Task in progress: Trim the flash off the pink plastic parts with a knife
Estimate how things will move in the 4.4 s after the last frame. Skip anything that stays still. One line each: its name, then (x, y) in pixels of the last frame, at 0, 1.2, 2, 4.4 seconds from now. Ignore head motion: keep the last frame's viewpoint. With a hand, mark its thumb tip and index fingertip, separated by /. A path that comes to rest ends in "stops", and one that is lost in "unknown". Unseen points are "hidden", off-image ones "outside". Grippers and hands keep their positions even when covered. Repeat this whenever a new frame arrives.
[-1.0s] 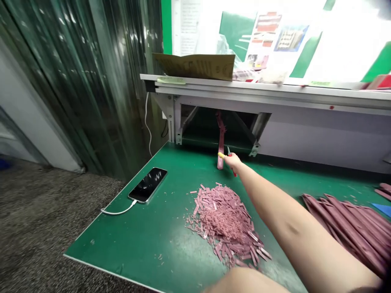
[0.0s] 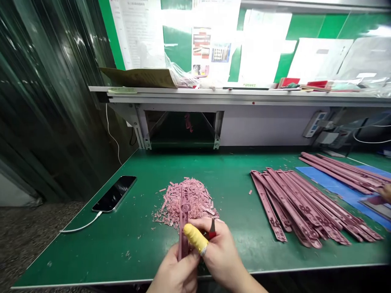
long pink plastic part: (184, 224) (158, 286) (117, 279) (157, 270)
red-handled trimming knife: (212, 232) (191, 283) (193, 271) (191, 268)
left hand: (202, 245)/(201, 253) outside/(163, 279) (117, 286)/(127, 269) (161, 214)/(167, 209)
right hand: (186, 231)/(185, 234) outside/(178, 276) (193, 285)/(176, 259) (185, 278)/(180, 260)

